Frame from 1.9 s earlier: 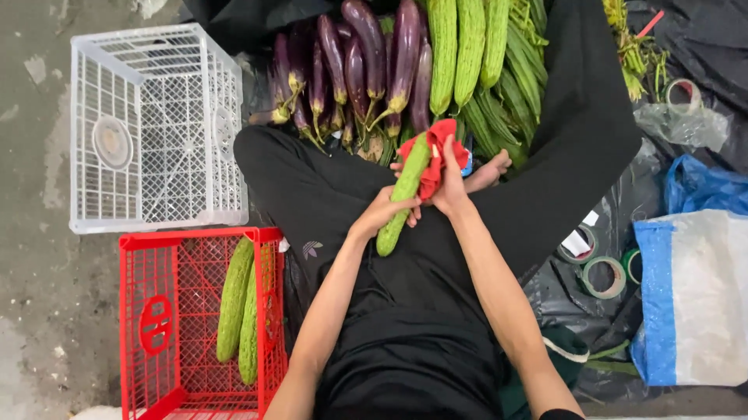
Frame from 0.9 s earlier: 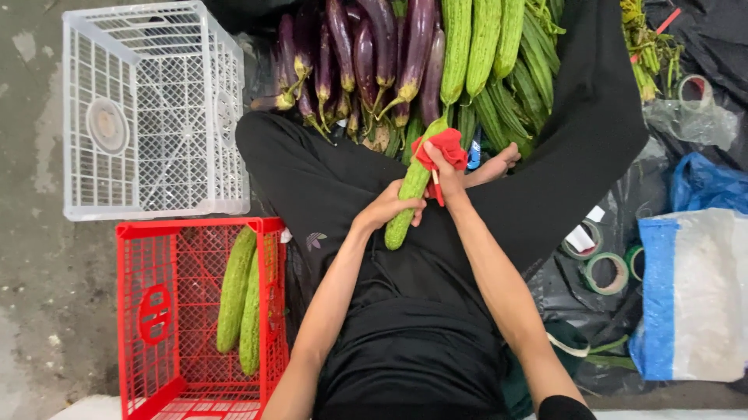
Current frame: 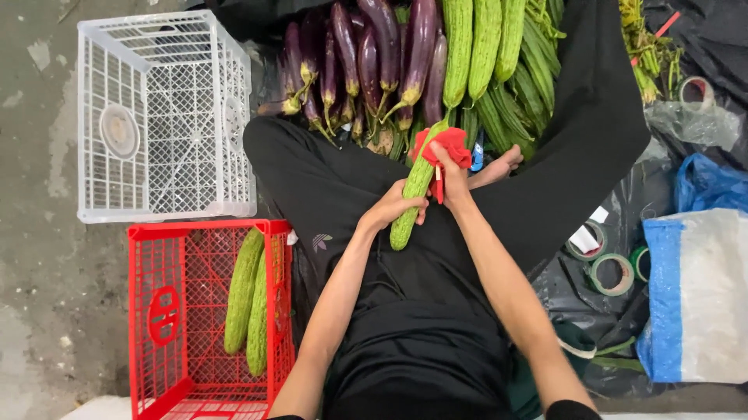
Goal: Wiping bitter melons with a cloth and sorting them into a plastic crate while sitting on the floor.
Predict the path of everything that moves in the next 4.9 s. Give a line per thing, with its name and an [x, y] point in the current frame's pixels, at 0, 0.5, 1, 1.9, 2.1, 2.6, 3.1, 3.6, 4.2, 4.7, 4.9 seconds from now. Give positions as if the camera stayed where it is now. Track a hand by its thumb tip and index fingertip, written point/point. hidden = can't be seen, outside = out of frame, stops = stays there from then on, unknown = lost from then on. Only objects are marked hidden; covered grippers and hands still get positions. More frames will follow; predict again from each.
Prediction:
light green bitter melon: [417, 186] [420, 186] [423, 185] [409, 186] [411, 188] [410, 187] [412, 185] [412, 185] [419, 201] [408, 186] [402, 189]
red cloth: [446, 152] [450, 155] [456, 153] [436, 157] [439, 158] [439, 156] [441, 154] [442, 152] [453, 181] [434, 151] [405, 170]
left hand: [428, 204]/[431, 192] [432, 205]/[431, 196] [433, 205]/[434, 192] [421, 201]/[418, 195] [421, 205]/[422, 199] [423, 200]/[421, 195] [428, 196]/[424, 192] [424, 201]/[424, 195] [409, 224]/[418, 220] [422, 201]/[419, 189] [420, 212]/[418, 189]
right hand: [429, 139]/[432, 141] [418, 151]/[426, 149] [430, 140]/[443, 144] [404, 156]/[412, 146] [405, 163]/[420, 159] [415, 144]/[418, 149] [414, 150]/[423, 146] [424, 135]/[422, 139] [469, 197]/[434, 167] [426, 158]/[438, 120] [408, 208]/[395, 149]

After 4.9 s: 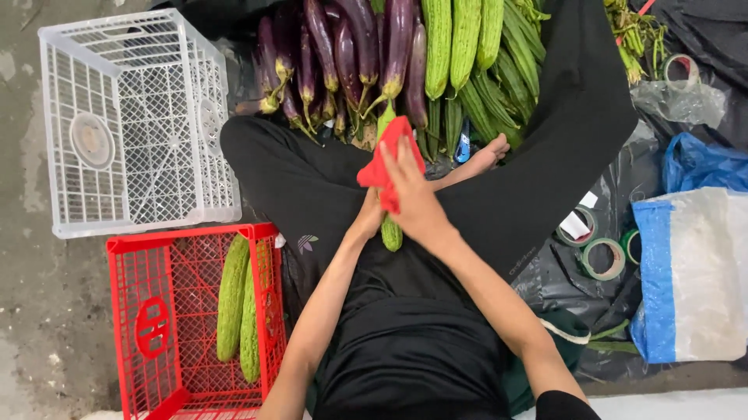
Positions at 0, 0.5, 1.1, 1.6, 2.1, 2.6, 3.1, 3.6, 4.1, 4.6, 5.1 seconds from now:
light green bitter melon: [389, 181] [401, 186] [401, 187] [406, 185] [403, 184] [401, 188] [409, 183] [397, 181] [396, 185] [398, 184] [391, 180]
red cloth: [390, 161] [403, 132] [393, 159] [437, 121] [479, 133] [419, 143] [474, 118] [417, 142] [411, 145] [423, 147] [410, 156]
left hand: [409, 203]/[405, 180] [412, 210]/[411, 170] [411, 203]/[413, 176] [415, 207]/[414, 166] [414, 198]/[410, 161] [419, 207]/[418, 190] [419, 206]/[420, 178] [412, 198]/[412, 175] [414, 204]/[411, 183] [410, 200]/[408, 184] [410, 196]/[393, 160]
right hand: [396, 200]/[379, 140] [398, 148]/[398, 114] [388, 177]/[393, 117] [448, 109]/[450, 88] [504, 128]/[463, 112] [395, 141]/[406, 132] [459, 116]/[479, 95] [412, 177]/[421, 106] [410, 148]/[403, 122] [417, 138]/[413, 114] [399, 155]/[407, 136]

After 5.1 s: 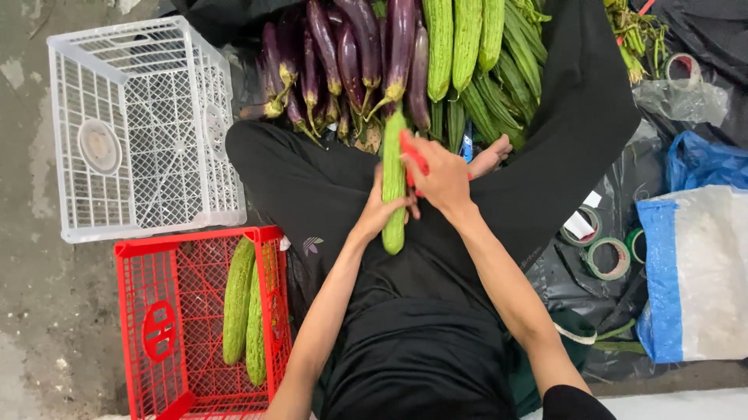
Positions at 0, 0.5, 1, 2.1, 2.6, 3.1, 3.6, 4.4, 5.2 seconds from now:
light green bitter melon: [393, 183] [403, 188] [406, 194] [407, 194] [406, 191] [408, 190] [409, 192] [416, 182] [409, 184]
red cloth: [411, 159] [417, 170] [424, 168] [440, 150] [424, 174] [436, 162] [443, 156] [450, 153] [427, 169]
left hand: [412, 199]/[394, 163] [413, 207]/[404, 166] [421, 204]/[414, 176] [420, 211]/[418, 177] [420, 208]/[413, 173] [420, 210]/[417, 174] [430, 209]/[418, 171] [423, 215]/[417, 157] [423, 212]/[422, 167]
right hand: [401, 158]/[408, 139] [397, 165]/[399, 159] [404, 170]/[408, 164] [431, 138]/[429, 127] [412, 166]/[412, 157] [419, 154]/[446, 108] [436, 136]/[442, 112] [466, 123]/[470, 115] [412, 148]/[419, 135]

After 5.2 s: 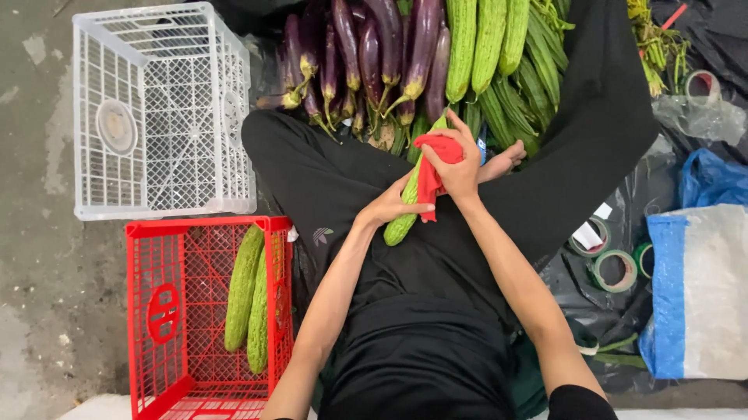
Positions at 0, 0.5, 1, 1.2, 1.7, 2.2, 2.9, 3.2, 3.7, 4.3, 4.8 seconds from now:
red cloth: [436, 168] [454, 160] [442, 163] [430, 178] [456, 142] [438, 175] [458, 151] [440, 174] [428, 150] [427, 173] [456, 141]
left hand: [429, 211]/[430, 166] [429, 221]/[442, 178] [430, 209]/[425, 171] [426, 205]/[422, 173] [434, 213]/[432, 172] [425, 205]/[422, 163] [421, 217]/[434, 175] [419, 214]/[429, 174] [416, 206]/[420, 168] [418, 209]/[423, 165] [419, 212]/[428, 171]
right hand: [422, 146]/[430, 134] [448, 132]/[465, 126] [430, 147]/[442, 141] [414, 177]/[423, 163] [459, 117]/[476, 118] [421, 170]/[428, 155] [450, 122]/[457, 118] [426, 158]/[433, 147] [416, 156]/[414, 141] [409, 178]/[410, 166] [438, 137]/[444, 124]

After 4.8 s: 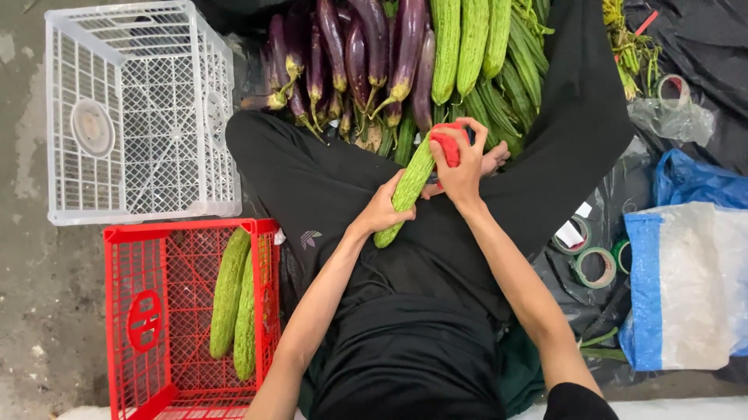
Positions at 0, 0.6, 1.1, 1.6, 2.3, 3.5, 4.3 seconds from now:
light green bitter melon: [410, 187] [427, 174] [414, 172] [414, 169] [413, 173] [414, 172] [419, 171]
red cloth: [449, 144] [474, 136] [422, 171] [422, 183] [453, 148] [424, 170] [423, 181]
left hand: [413, 214]/[421, 173] [422, 209]/[424, 185] [416, 207]/[418, 178] [414, 211]/[417, 184] stops
right hand: [431, 139]/[437, 126] [455, 127]/[466, 114] [409, 174]/[406, 163] [410, 186]/[408, 179] [455, 152]/[487, 122] [412, 175]/[416, 169] [412, 183]/[420, 184]

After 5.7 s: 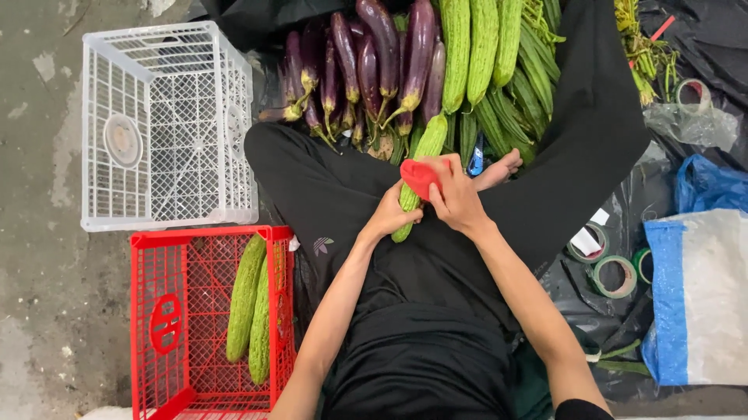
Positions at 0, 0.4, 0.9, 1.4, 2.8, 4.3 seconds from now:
red cloth: [420, 178] [438, 158] [431, 158] [421, 174] [418, 178] [425, 169]
right hand: [433, 180]/[418, 157] [428, 167]/[440, 146] [426, 167]/[429, 144] [411, 183]/[415, 171] [410, 193]/[418, 175] [414, 180]/[425, 167]

